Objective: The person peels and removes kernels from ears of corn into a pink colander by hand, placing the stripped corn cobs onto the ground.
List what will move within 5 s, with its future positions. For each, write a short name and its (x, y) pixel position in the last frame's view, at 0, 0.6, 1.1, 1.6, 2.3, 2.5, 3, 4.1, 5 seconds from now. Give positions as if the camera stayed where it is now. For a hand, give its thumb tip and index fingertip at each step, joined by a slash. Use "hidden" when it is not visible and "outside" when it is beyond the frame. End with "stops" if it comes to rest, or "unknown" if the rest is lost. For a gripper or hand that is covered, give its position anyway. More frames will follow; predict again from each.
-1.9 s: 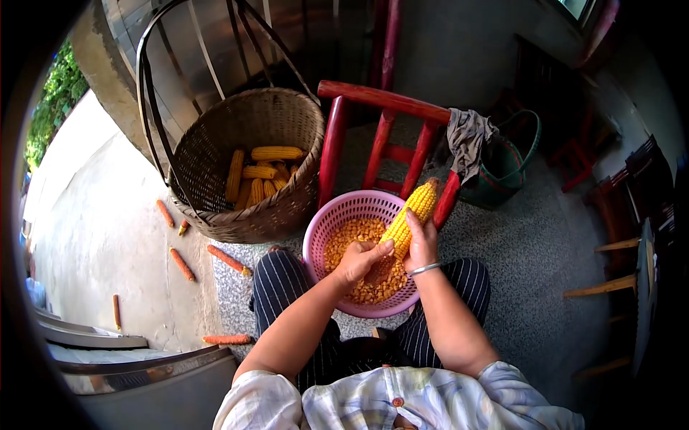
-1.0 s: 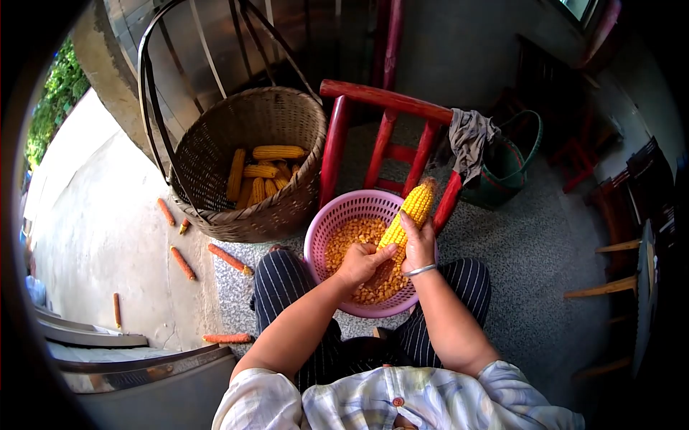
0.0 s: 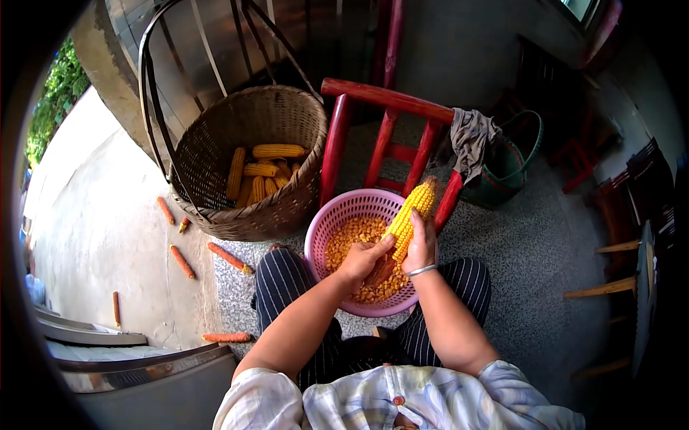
left hand: (386, 237)/(392, 250) (397, 247)/(391, 256) (377, 236)/(379, 249) (383, 236)/(377, 257) (395, 245)/(378, 257) (391, 242)/(387, 259) (392, 245)/(388, 253) (385, 242)/(375, 239) (386, 238)/(379, 257)

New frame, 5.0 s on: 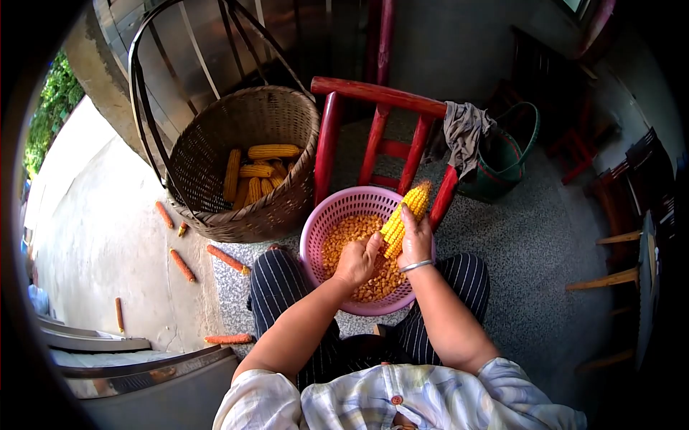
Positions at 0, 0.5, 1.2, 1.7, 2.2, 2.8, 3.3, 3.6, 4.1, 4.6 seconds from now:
left hand: (380, 235)/(374, 255) (389, 243)/(383, 254) (388, 243)/(377, 255) (382, 240)/(372, 242) (373, 231)/(372, 243) (373, 232)/(372, 239) (386, 241)/(383, 256) stops

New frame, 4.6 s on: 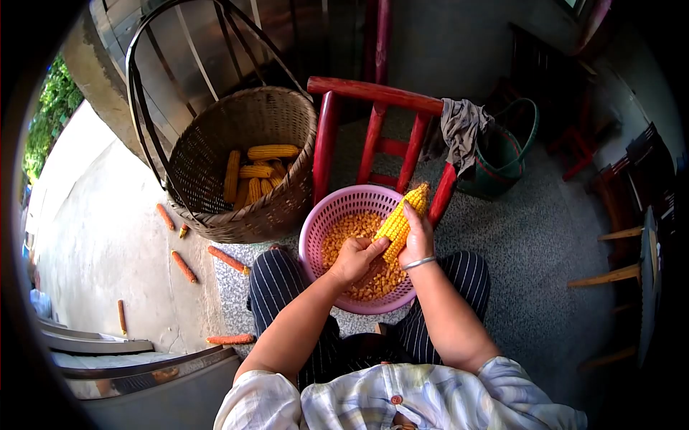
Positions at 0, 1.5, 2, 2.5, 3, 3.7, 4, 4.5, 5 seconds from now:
left hand: (385, 236)/(384, 255) (382, 234)/(391, 257) (378, 233)/(395, 252) (378, 233)/(387, 241) (383, 232)/(381, 240) (390, 242)/(379, 251) (380, 235)/(374, 258) (373, 230)/(375, 246) (373, 231)/(371, 251)

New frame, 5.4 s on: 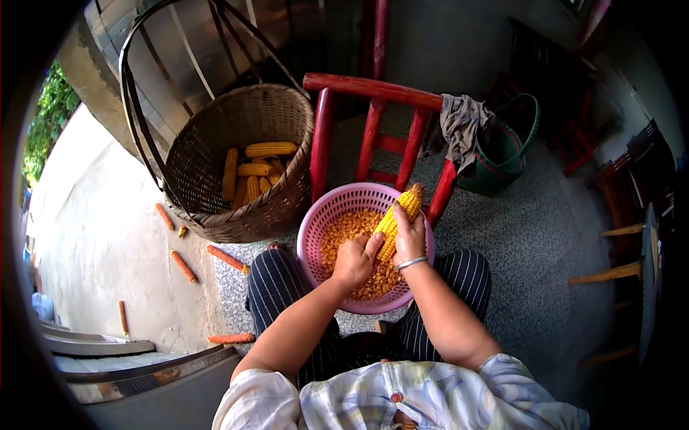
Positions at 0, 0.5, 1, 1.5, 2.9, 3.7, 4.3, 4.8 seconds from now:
left hand: (381, 234)/(372, 250) (383, 237)/(372, 234) (379, 232)/(371, 247) (375, 232)/(370, 248) (375, 234)/(372, 246) (375, 231)/(376, 246) (370, 232)/(377, 240) (372, 230)/(369, 247)

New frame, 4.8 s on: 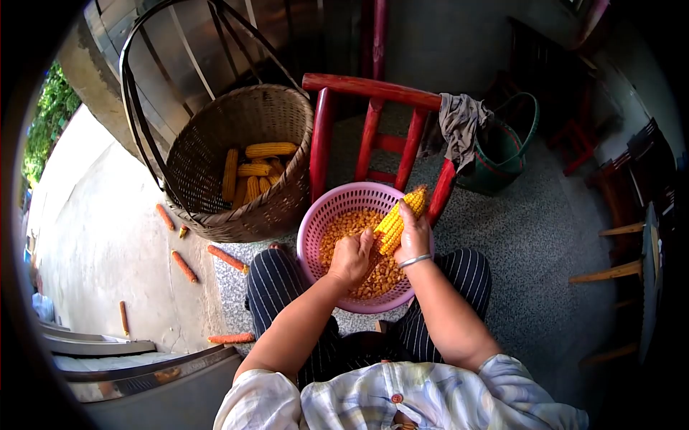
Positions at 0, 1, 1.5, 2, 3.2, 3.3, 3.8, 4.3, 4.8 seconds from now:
right hand: (402, 202)/(403, 199) (392, 206)/(397, 197) (401, 204)/(403, 199) (397, 205)/(401, 199) (394, 208)/(395, 203) (392, 209)/(397, 202) (393, 208)/(397, 207) (392, 210)/(396, 208) (386, 211)/(395, 204)

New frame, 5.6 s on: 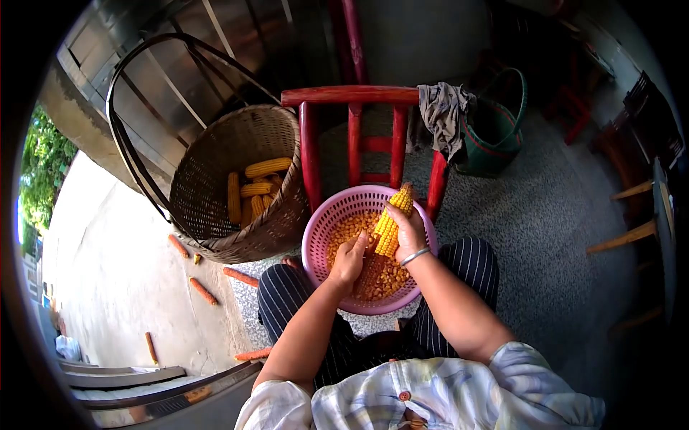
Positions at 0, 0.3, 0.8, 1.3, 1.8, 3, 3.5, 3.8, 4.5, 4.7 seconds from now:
left hand: (361, 231)/(376, 242) (374, 236)/(370, 253) (371, 234)/(369, 252) (363, 232)/(369, 241) (366, 233)/(365, 246) (381, 241)/(372, 255) (381, 241)/(375, 254) (373, 237)/(372, 251) stops

